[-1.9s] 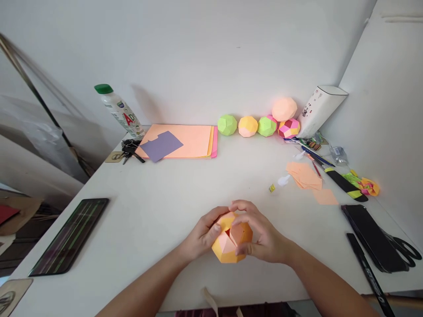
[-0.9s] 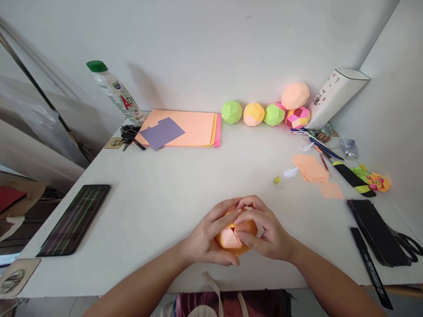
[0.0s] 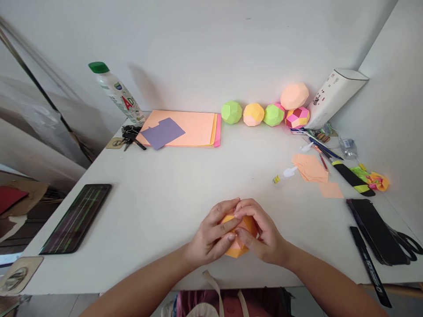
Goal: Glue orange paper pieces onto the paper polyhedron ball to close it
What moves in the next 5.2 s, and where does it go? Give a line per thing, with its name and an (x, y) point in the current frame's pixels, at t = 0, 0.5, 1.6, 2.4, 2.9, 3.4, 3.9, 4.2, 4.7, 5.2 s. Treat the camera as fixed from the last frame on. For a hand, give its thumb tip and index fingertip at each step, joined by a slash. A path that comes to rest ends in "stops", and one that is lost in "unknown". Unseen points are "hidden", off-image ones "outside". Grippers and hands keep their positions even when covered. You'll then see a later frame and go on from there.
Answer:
orange and peach paper polyhedron ball: (237, 234) (236, 233) (237, 233) (238, 232) (233, 230) (229, 222) (230, 219) (228, 221) (240, 203) (239, 205)
left hand: (232, 234)/(246, 216) (228, 234)/(240, 222) (233, 237)/(243, 226) (232, 236)/(244, 218) (227, 226)/(242, 211) (217, 206)/(230, 201) (213, 204)/(231, 196) (209, 199)/(228, 193) (231, 233)/(225, 183) (232, 227)/(227, 187)
right hand: (241, 229)/(237, 222) (239, 230)/(235, 219) (246, 215)/(243, 219) (246, 216)/(241, 214) (244, 213)/(237, 204) (247, 202)/(237, 199) (240, 234)/(230, 196) (237, 238)/(230, 198) (239, 222)/(253, 187) (238, 224)/(253, 190)

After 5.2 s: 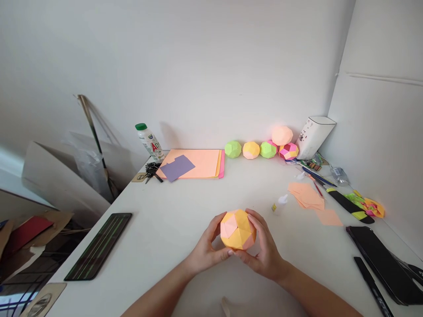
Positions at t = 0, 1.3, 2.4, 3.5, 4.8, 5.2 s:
orange and peach paper polyhedron ball: (238, 231) (227, 237) (228, 238) (230, 242) (229, 253) (229, 248)
black-handled scissors: (412, 270) (412, 270) (412, 270) hidden hidden (270, 227)
black marker pen: (373, 287) (373, 287) (359, 269) (341, 241) stops
left hand: (232, 252)/(228, 214) (231, 255)/(229, 220) (232, 247)/(230, 223) (240, 265)/(232, 224) (244, 281)/(232, 239) (244, 279)/(229, 230)
right hand: (237, 249)/(248, 216) (241, 248)/(239, 218) (354, 265)/(351, 271) unknown

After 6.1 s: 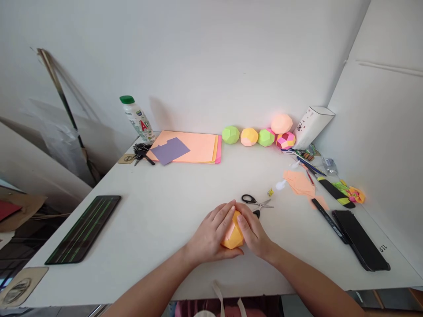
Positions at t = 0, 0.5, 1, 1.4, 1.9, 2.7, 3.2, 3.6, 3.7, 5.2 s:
orange and peach paper polyhedron ball: (231, 229) (231, 228) (231, 225) (234, 235) (236, 251) (235, 258) (238, 265) (234, 258) (232, 258) (226, 273)
black-handled scissors: (256, 204) (256, 204) (254, 206) (256, 208) (262, 207) (265, 206) (265, 207) (262, 210) (263, 214) (264, 252)
left hand: (244, 253)/(238, 208) (244, 252)/(241, 213) (239, 247)/(236, 208) (234, 249)/(238, 212) (232, 253)/(245, 224) (228, 269)/(247, 232) (231, 284)/(250, 238) (229, 272)/(248, 228) (227, 274)/(246, 230) (221, 307)/(239, 262)
right hand: (239, 215)/(228, 208) (242, 214)/(232, 205) (261, 212)/(249, 210) (267, 217)/(259, 219) (259, 211)/(263, 208) (261, 207)/(269, 207) (259, 208)/(263, 201) (262, 211)/(261, 207) (262, 216)/(260, 211) (261, 254)/(257, 264)

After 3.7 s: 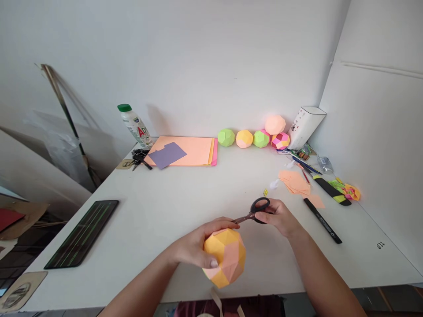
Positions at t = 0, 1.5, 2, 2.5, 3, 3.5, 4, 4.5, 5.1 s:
orange and peach paper polyhedron ball: (223, 257) (219, 272) (219, 269) (223, 248) (223, 250) (220, 259) (219, 264) (220, 269) (220, 271)
black-handled scissors: (255, 213) (254, 249) (253, 245) (233, 262) (243, 246) (251, 235) (256, 236) (254, 248) (255, 260)
left hand: (217, 273)/(239, 230) (213, 306)/(233, 262) (217, 298)/(235, 255) (226, 273)/(235, 228) (225, 274)/(237, 233) (219, 281)/(233, 241) (217, 298)/(235, 245) (218, 306)/(236, 252) (219, 310)/(236, 254)
right hand: (254, 215)/(253, 210) (251, 252)/(248, 262) (247, 254)/(244, 257) (228, 270)/(223, 272) (236, 257)/(233, 257) (247, 241)/(245, 239) (252, 243)/(250, 241) (254, 251)/(247, 256) (257, 259)/(246, 269)

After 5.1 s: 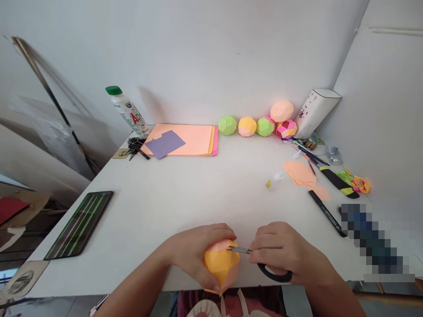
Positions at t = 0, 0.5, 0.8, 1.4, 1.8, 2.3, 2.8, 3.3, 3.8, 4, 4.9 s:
orange and peach paper polyhedron ball: (221, 265) (221, 267) (222, 270) (220, 270) (219, 274) (217, 276) (220, 276) (217, 285) (217, 279) stops
black-handled scissors: (259, 258) (259, 252) (255, 251) (254, 260) (250, 248) (249, 232) (250, 242) (248, 243) (246, 237) (254, 236) (245, 245)
left hand: (220, 306)/(238, 247) (217, 316)/(239, 251) outside/(241, 252) outside/(237, 257) outside/(237, 261) outside/(234, 261) outside/(235, 259) outside/(232, 272) outside/(238, 264) outside/(234, 263) outside/(236, 266)
right hand: (260, 255)/(248, 265) (257, 253)/(253, 261) (253, 254)/(250, 259) (254, 259)/(246, 266) (249, 254)/(244, 260) (248, 238)/(248, 236) (247, 252)/(246, 253) (246, 257)/(244, 257) (245, 242)/(245, 242) (250, 247)/(249, 246) (241, 254)/(243, 258)

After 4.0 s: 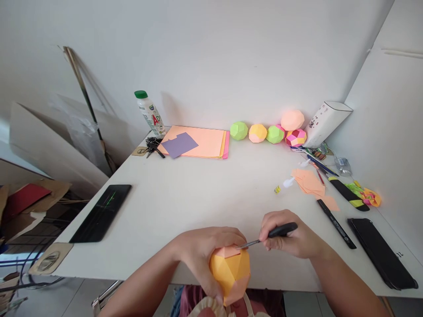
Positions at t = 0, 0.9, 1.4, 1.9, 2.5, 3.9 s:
orange and peach paper polyhedron ball: (229, 273) (229, 276) (230, 274) (231, 264) (232, 253) (230, 221)
black-handled scissors: (266, 237) (258, 243) (252, 248) (249, 238) (261, 225) (262, 222)
right hand: (262, 246)/(261, 246) (255, 251)/(256, 255) (252, 249)/(253, 259) (246, 239)/(248, 242) (259, 224)/(259, 228) (259, 222)/(257, 227)

